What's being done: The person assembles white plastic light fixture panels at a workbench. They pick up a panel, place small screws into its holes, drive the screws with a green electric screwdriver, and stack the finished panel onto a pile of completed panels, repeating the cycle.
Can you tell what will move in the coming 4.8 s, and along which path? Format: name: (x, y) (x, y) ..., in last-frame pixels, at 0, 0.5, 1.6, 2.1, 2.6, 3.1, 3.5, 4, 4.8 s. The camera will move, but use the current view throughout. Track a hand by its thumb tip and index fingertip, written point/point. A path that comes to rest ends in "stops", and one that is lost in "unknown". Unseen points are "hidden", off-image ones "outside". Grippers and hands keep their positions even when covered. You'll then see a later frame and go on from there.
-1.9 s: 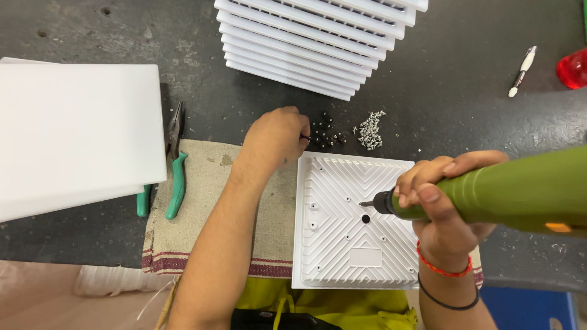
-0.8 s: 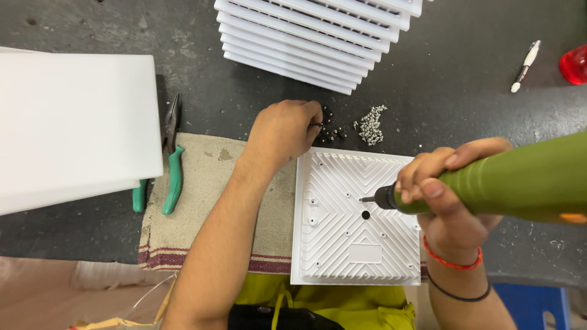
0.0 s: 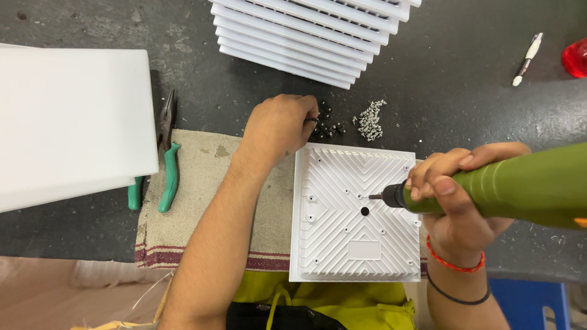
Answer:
green electric screwdriver: (514, 187) (567, 190) outside outside outside outside (586, 172) hidden outside
white square ribbed fixture panel: (357, 213) (357, 213) (357, 213) (357, 213) (357, 213) (357, 213) (357, 213) (358, 214) (441, 258)
small black clamp with screws: hidden (326, 121) (365, 196) (366, 196) (366, 196) (364, 195) (364, 195) (364, 195) hidden
left hand: (307, 125)/(307, 116) (330, 128)/(330, 119) (354, 204)/(360, 198) (355, 203)/(361, 197) (351, 200)/(358, 191) (333, 191)/(347, 183) (333, 190)/(346, 183) (315, 267)/(344, 234) (352, 220)/(360, 207)
right hand: (444, 175)/(474, 159) (442, 174)/(472, 161) (442, 180)/(471, 168) (425, 173)/(455, 163) (447, 171)/(477, 160) (427, 174)/(455, 161) (421, 161)/(447, 149) (557, 125)/(583, 116) outside

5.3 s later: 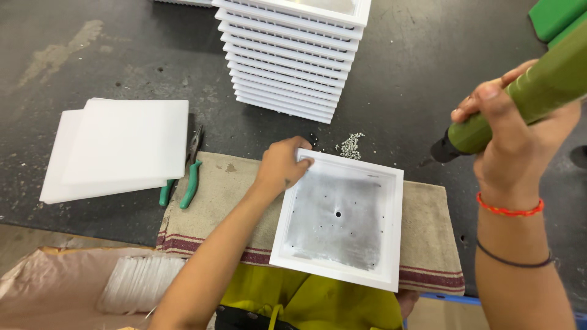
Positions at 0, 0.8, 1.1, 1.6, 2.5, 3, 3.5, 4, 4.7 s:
green electric screwdriver: (537, 90) (428, 111) stops
white square diffuser sheet: (130, 140) (144, 137) (162, 130) (236, 167) (347, 226) (343, 238) (340, 225) (336, 219) (334, 218)
left hand: (311, 160)/(306, 150) (146, 163)/(83, 146) (153, 148)/(117, 137) (233, 211)/(222, 186) (312, 179)/(294, 155) (334, 270)/(317, 225) (324, 246)/(333, 219) (333, 231)/(328, 181) (306, 205)/(306, 184)
right hand: (489, 93)/(507, 88) (406, 202)/(406, 198) (380, 221)/(377, 217) (366, 241)/(364, 230) (411, 262)/(419, 237) (384, 271)/(394, 254) (345, 257)/(353, 228) (345, 229)/(350, 200) (347, 217)/(355, 192)

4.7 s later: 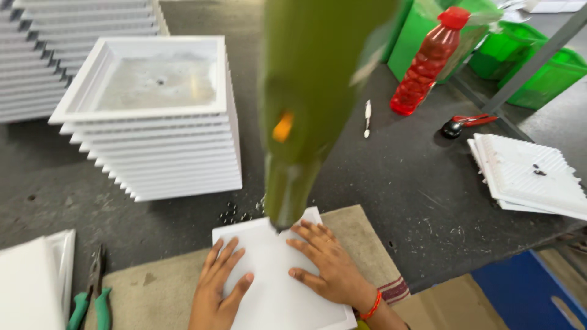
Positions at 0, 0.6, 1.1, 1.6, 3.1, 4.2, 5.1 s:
left hand: (250, 275)/(242, 252) (244, 275)/(239, 256) (237, 273)/(233, 259) (238, 274)/(234, 259) (243, 275)/(239, 259) stops
right hand: (291, 271)/(289, 242) (291, 270)/(289, 248) (303, 259)/(299, 252) (319, 305)/(315, 299) (360, 287)/(341, 260) (381, 282)/(361, 264) (386, 300)/(361, 278)

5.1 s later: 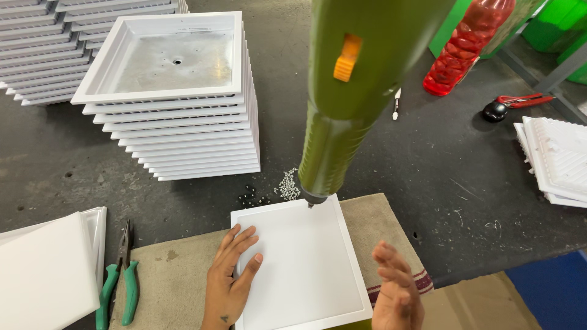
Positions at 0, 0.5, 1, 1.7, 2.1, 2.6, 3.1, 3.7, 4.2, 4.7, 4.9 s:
left hand: (261, 255)/(259, 240) (259, 257)/(257, 240) (261, 256)/(259, 240) (262, 256)/(259, 240) (257, 257)/(254, 240) (254, 256)/(252, 241) (249, 257)/(248, 242) (248, 256)/(247, 240) (248, 254)/(248, 240) (281, 265)/(275, 251) (375, 234)/(371, 231)
right hand: (407, 293)/(380, 268) (402, 298)/(378, 270) (401, 279)/(379, 258) (406, 277)/(384, 255) (445, 232)/(410, 225) (420, 205)/(391, 202) (395, 197)/(372, 195) (400, 194)/(375, 192) (416, 190)/(383, 182) (384, 190)/(375, 196) (402, 194)/(394, 202)

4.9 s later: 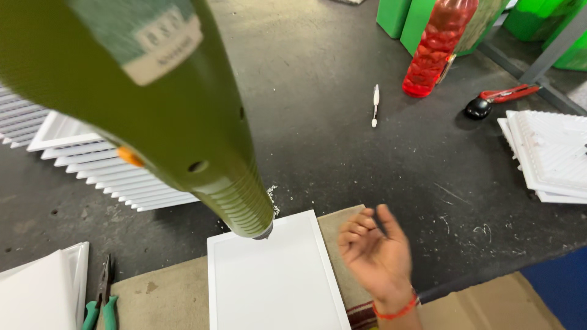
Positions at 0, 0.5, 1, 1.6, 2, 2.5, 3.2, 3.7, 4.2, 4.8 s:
left hand: (357, 248)/(354, 245) (404, 242)/(392, 252) (412, 250)/(397, 259) (414, 252)/(400, 259) (409, 254)/(398, 261) outside outside/(409, 310) (386, 322)/(408, 316) (248, 276)/(266, 260) (140, 310)/(129, 311)
right hand: (381, 205)/(373, 214) (412, 217)/(400, 229) (418, 223)/(406, 237) (419, 225)/(408, 237) (415, 220)/(403, 232) (425, 220)/(413, 230) (395, 229)/(378, 244) (430, 217)/(413, 227) (426, 222)/(419, 232) (392, 217)/(381, 230)

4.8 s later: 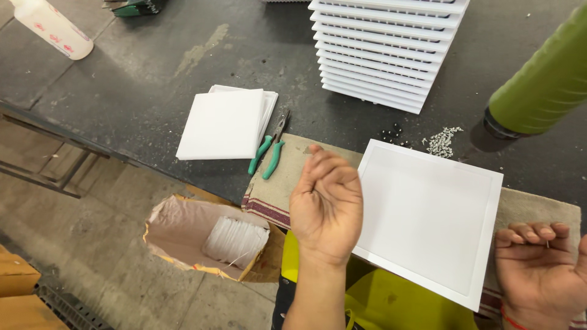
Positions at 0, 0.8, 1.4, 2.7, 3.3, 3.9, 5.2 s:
left hand: (311, 157)/(311, 151) (312, 163)/(315, 167) (288, 173)/(304, 177) (334, 169)/(338, 172) (327, 144)/(335, 144) (315, 143)/(324, 146) (305, 163)/(315, 166)
right hand: (585, 248)/(555, 250) (414, 274)/(413, 251) (363, 293)/(371, 249) (357, 308)/(373, 251) (461, 203)/(470, 186) (441, 229)/(446, 206) (392, 258)/(398, 241)

